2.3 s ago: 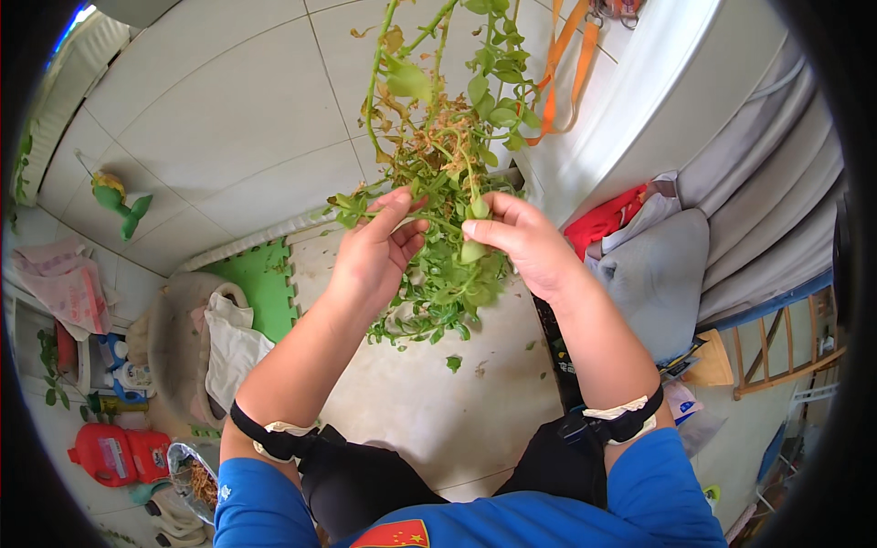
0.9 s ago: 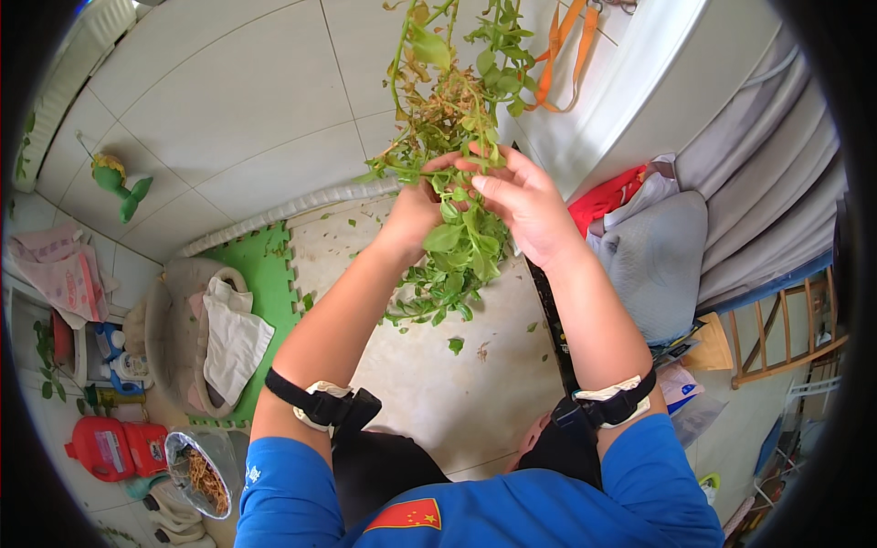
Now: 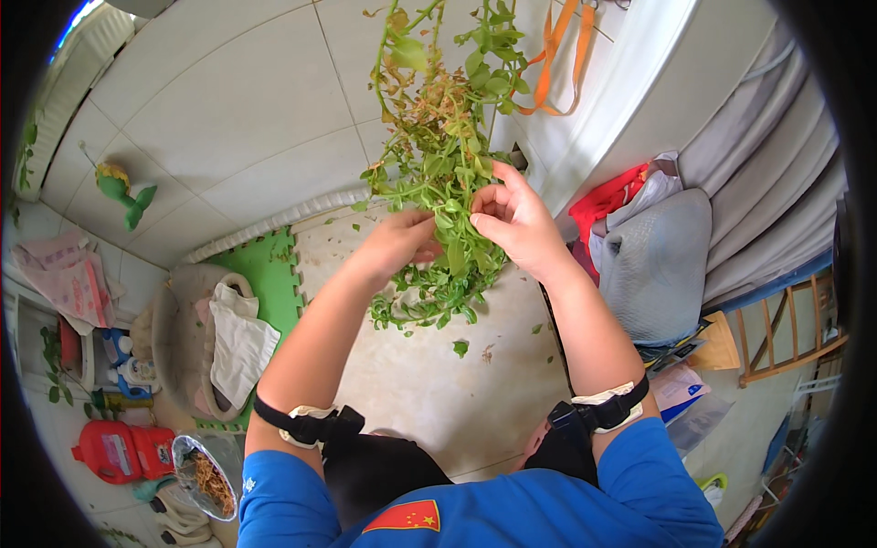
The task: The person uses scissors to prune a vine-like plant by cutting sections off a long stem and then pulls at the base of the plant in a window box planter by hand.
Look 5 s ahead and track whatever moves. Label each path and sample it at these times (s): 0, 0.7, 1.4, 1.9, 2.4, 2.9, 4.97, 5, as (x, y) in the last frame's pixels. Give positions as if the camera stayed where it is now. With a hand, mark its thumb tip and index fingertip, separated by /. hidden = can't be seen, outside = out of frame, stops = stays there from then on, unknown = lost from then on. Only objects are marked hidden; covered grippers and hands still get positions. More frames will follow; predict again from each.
trailing green vine plant: (438, 162) (445, 159) (449, 173) (452, 152) (450, 158) (440, 152) (412, 192) (411, 194)
left hand: (436, 220)/(441, 223) (467, 187)/(473, 191) (419, 196)/(424, 201) (523, 156)/(511, 163) (431, 174)/(423, 159) (431, 171)/(430, 160) (346, 260)/(356, 253) (345, 261)/(355, 254)
right hand: (473, 218)/(478, 168) (474, 224)/(492, 159) (514, 207)/(516, 171) (434, 271)/(428, 257) (442, 269)/(432, 254) (481, 177)/(507, 150) (452, 244)/(453, 238) (452, 247)/(455, 241)

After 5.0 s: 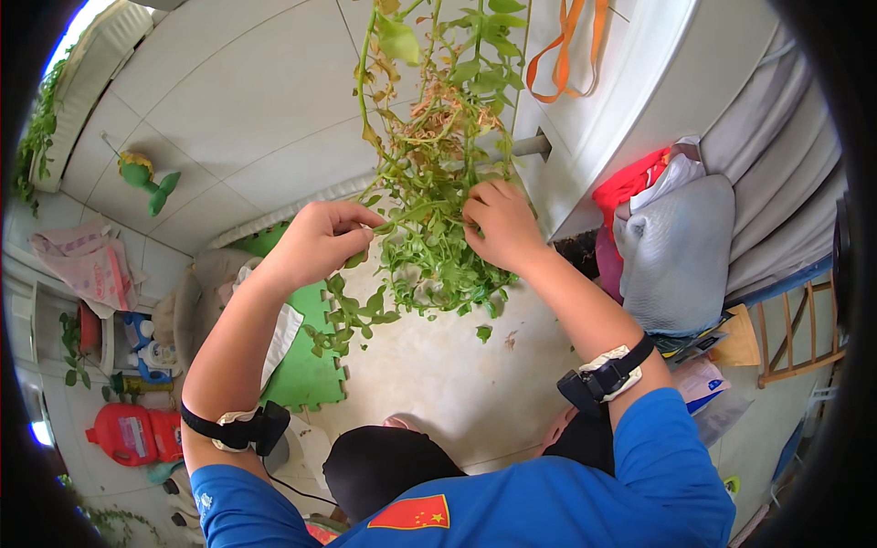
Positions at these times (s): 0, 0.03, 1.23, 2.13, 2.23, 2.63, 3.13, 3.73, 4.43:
left hand: (365, 237)/(375, 231) (364, 239)/(375, 232) (424, 246)/(423, 240) (420, 253)/(423, 244) (422, 258)/(422, 246) (420, 262)/(421, 247) (397, 257)/(396, 250) (399, 237)/(394, 231) (406, 217)/(403, 215)
right hand: (473, 224)/(474, 218) (473, 227)/(475, 221) (451, 272)/(451, 265) (488, 197)/(496, 168) (491, 188)/(506, 154) (477, 195)/(477, 169) (463, 189)/(454, 188) (473, 206)/(490, 196) (523, 234)/(508, 221)

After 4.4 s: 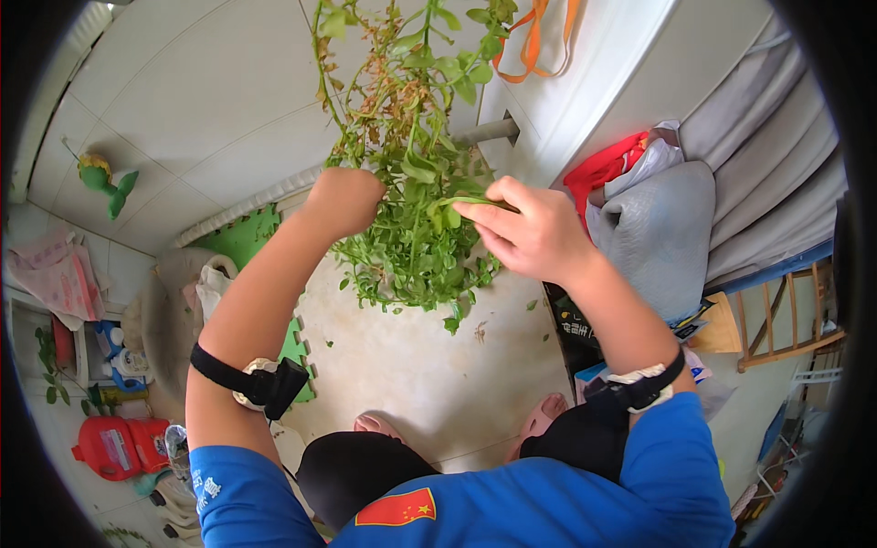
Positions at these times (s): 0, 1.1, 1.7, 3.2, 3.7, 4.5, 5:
trailing green vine plant: (408, 158) (406, 156) (411, 170) (408, 162) (413, 171) (410, 185) (401, 194)
left hand: (365, 207)/(362, 206) (384, 212)/(381, 208) (375, 223)/(370, 220) (371, 266)/(370, 260) (371, 262)/(371, 249) (372, 310)/(356, 309) (334, 318)/(325, 319)
right hand: (489, 224)/(472, 210) (425, 202)/(431, 211) (477, 234)/(470, 230) (408, 242)/(402, 214) (374, 272)/(389, 264) (335, 288)/(335, 276) (424, 345)/(425, 329)

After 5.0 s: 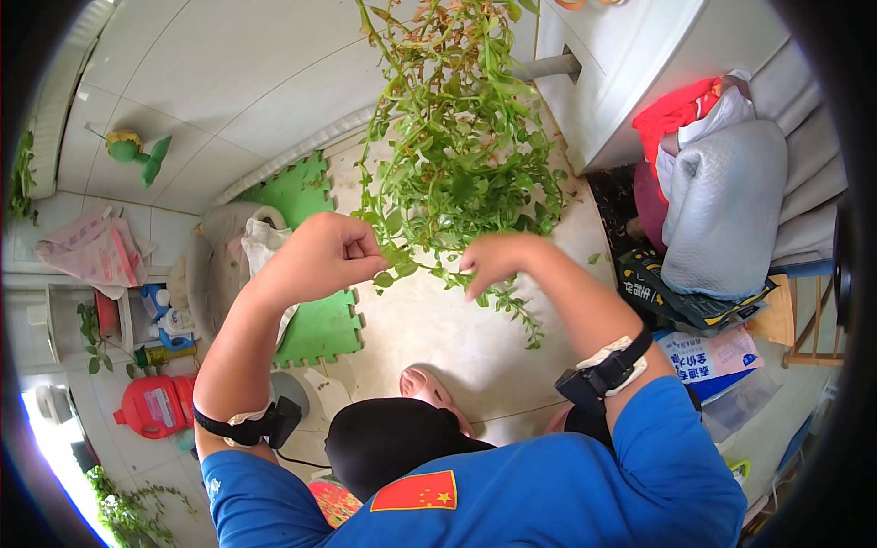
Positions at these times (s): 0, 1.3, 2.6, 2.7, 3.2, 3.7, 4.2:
trailing green vine plant: (452, 126) (470, 124) (476, 93) (476, 90) (467, 93) (473, 98) (461, 103)
left hand: (376, 266)/(366, 268) (348, 121)/(345, 138) (406, 322)/(402, 315) (409, 320)/(406, 307) (394, 210)/(394, 194) (447, 140)/(446, 130) (389, 49)/(386, 43)
right hand: (478, 297)/(480, 279) (468, 225)/(482, 218) (478, 101)/(490, 80) (473, 92)/(486, 70) (447, 105)/(456, 94) (479, 151)/(489, 140) (511, 137)/(521, 130)

